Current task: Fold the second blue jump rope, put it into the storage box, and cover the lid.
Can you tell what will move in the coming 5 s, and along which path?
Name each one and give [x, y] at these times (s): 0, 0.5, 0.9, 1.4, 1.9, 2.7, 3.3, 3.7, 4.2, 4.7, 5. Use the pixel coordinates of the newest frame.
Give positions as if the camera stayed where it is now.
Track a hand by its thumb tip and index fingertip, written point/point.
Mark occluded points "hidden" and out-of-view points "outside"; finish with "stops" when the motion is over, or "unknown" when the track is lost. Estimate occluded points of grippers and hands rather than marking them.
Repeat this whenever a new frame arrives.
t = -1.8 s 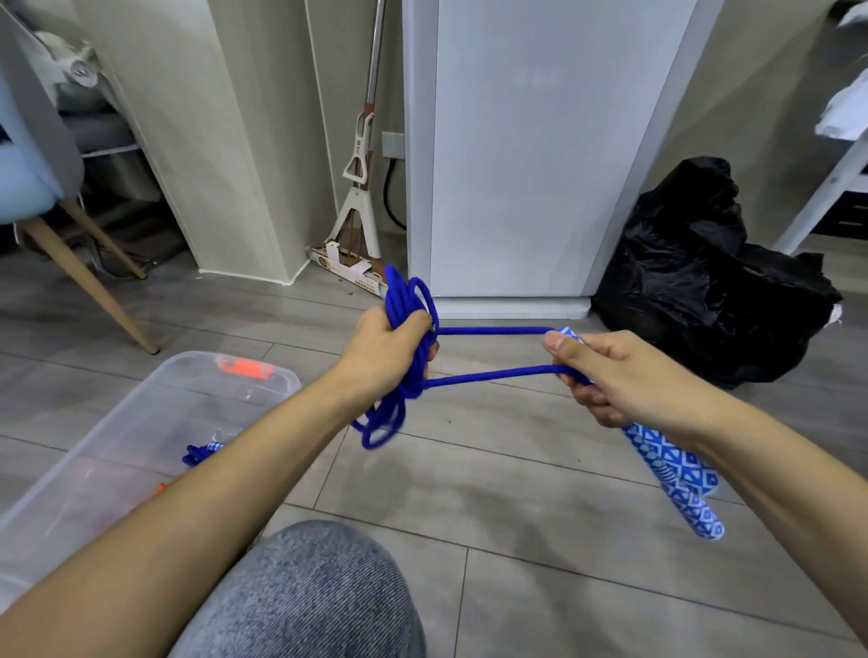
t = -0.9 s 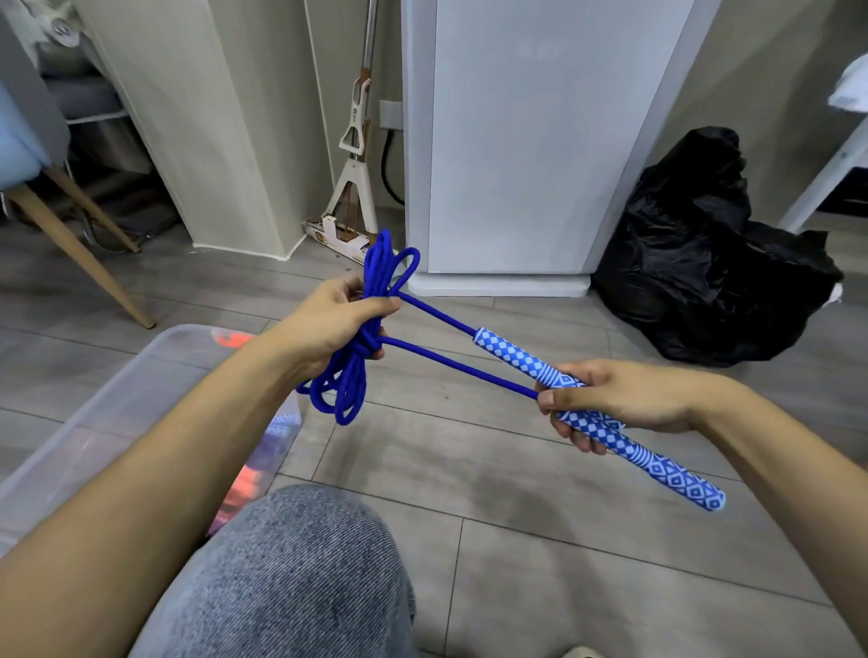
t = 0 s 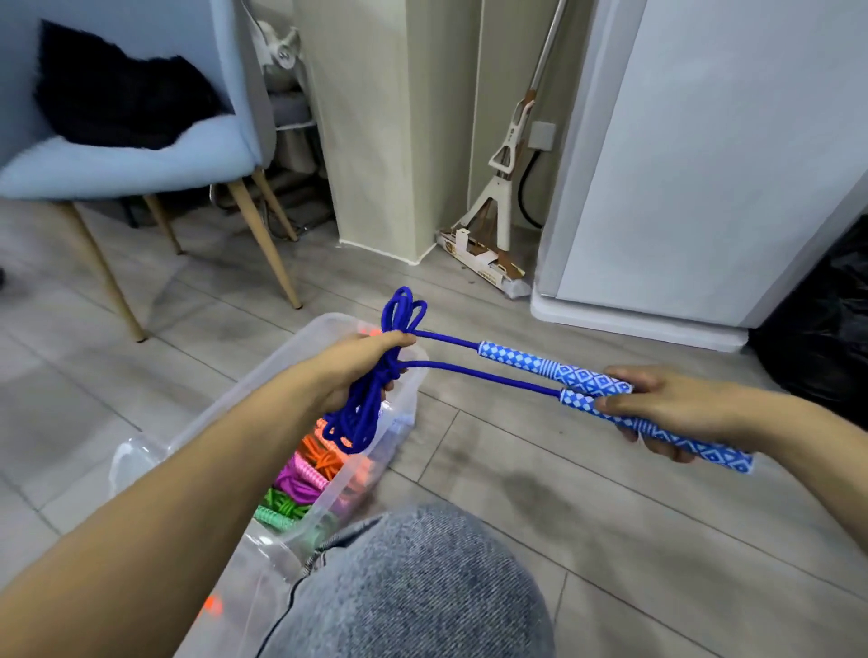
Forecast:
blue jump rope with patterned handles: [391, 366] [504, 323] [465, 273] [446, 273] [447, 317] [376, 307] [331, 325] [341, 336] [369, 381] [356, 394] [355, 386]
left hand: [417, 347]/[404, 359] [499, 356]/[526, 316] [465, 279]/[471, 267] [438, 275]/[441, 250] [450, 327]/[441, 314] [388, 311]/[370, 293] [346, 329]/[356, 332] [343, 343]/[359, 353] [372, 420]/[373, 398] [365, 425]/[367, 408] [366, 416]/[364, 401]
right hand: [597, 409]/[598, 413] [562, 452]/[524, 382] [515, 345]/[516, 368] [560, 403]/[561, 429] [554, 325]/[545, 345] [410, 315]/[405, 324] [330, 343]/[335, 327] [337, 359]/[337, 336] [370, 388]/[378, 367] [371, 400]/[364, 369] [362, 387]/[356, 383]

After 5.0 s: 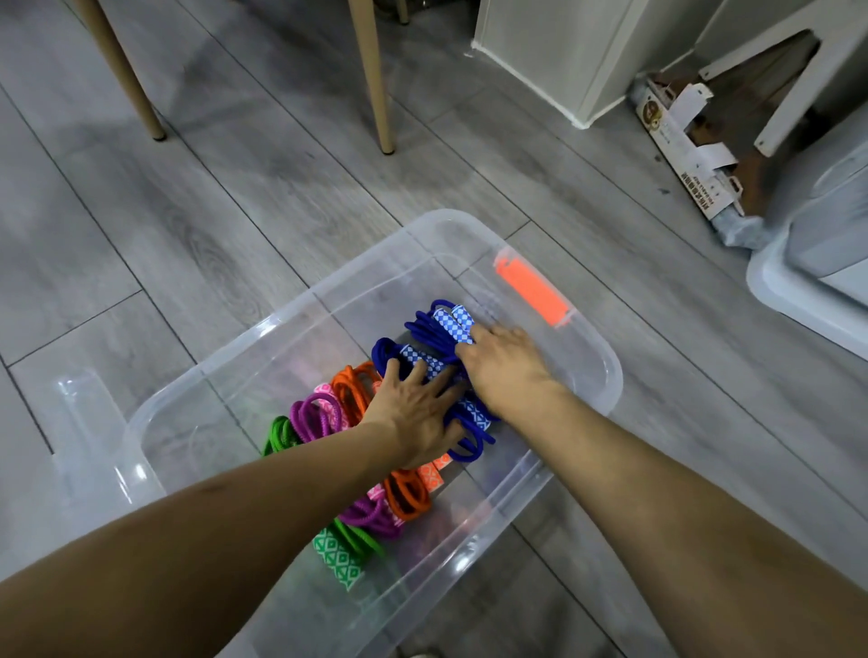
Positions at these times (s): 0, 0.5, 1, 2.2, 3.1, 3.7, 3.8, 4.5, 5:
blue jump rope with patterned handles: [454, 342] [458, 351] [464, 358] [470, 373] stops
clear plastic storage box with orange latches: [377, 431] [377, 431] [377, 431] [377, 431] [377, 431] [377, 431] [388, 447] [635, 504] [664, 514]
clear plastic lid with orange handle: [95, 488] [95, 488] [95, 488] [95, 488] [284, 526] [382, 412] [393, 404] [661, 487] [694, 497]
left hand: [465, 415]/[463, 374] [463, 423]/[459, 382] [440, 402]/[447, 360] outside/[233, 616] [143, 446]/[118, 344] [219, 562]/[166, 525] [225, 543]/[181, 509] [474, 437]/[455, 411] [515, 439]/[443, 433]
right hand: [469, 361]/[459, 344] [493, 394]/[459, 352] [501, 369]/[487, 348] [354, 593]/[357, 568] [504, 398]/[512, 355] [521, 271]/[528, 254] [532, 274]/[536, 260] outside outside

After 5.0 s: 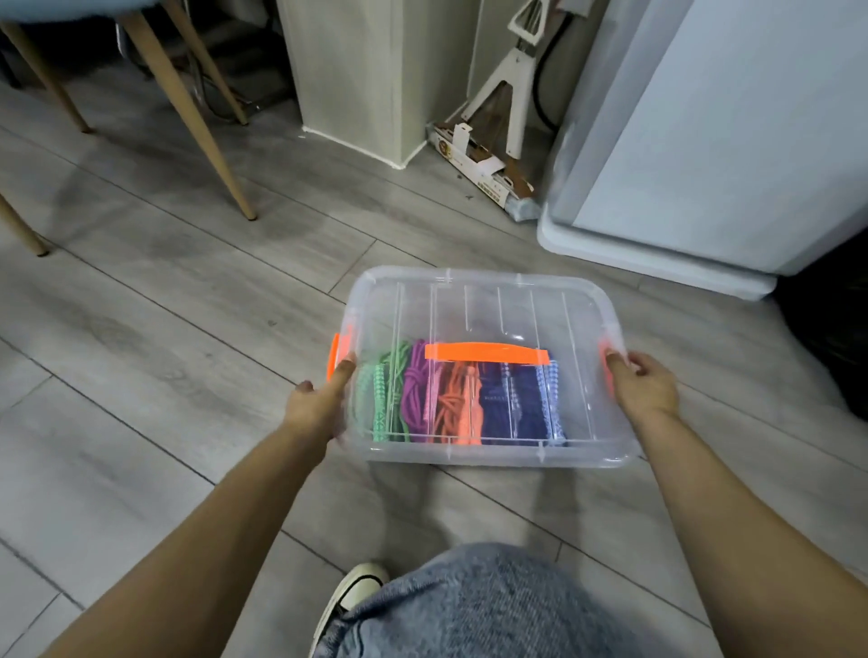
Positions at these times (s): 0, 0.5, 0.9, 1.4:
clear plastic storage box with orange latches: [481, 383] [482, 384] [486, 377] [556, 389]
clear plastic lid with orange handle: [484, 360] [481, 359] [486, 353] [562, 361]
left hand: [355, 353]/[325, 382] [356, 352]/[353, 365] [353, 334]/[347, 347] [446, 336]/[434, 314]
right hand: [605, 345]/[617, 355] [621, 356]/[626, 378] [621, 360]/[628, 378] [710, 407]/[714, 424]

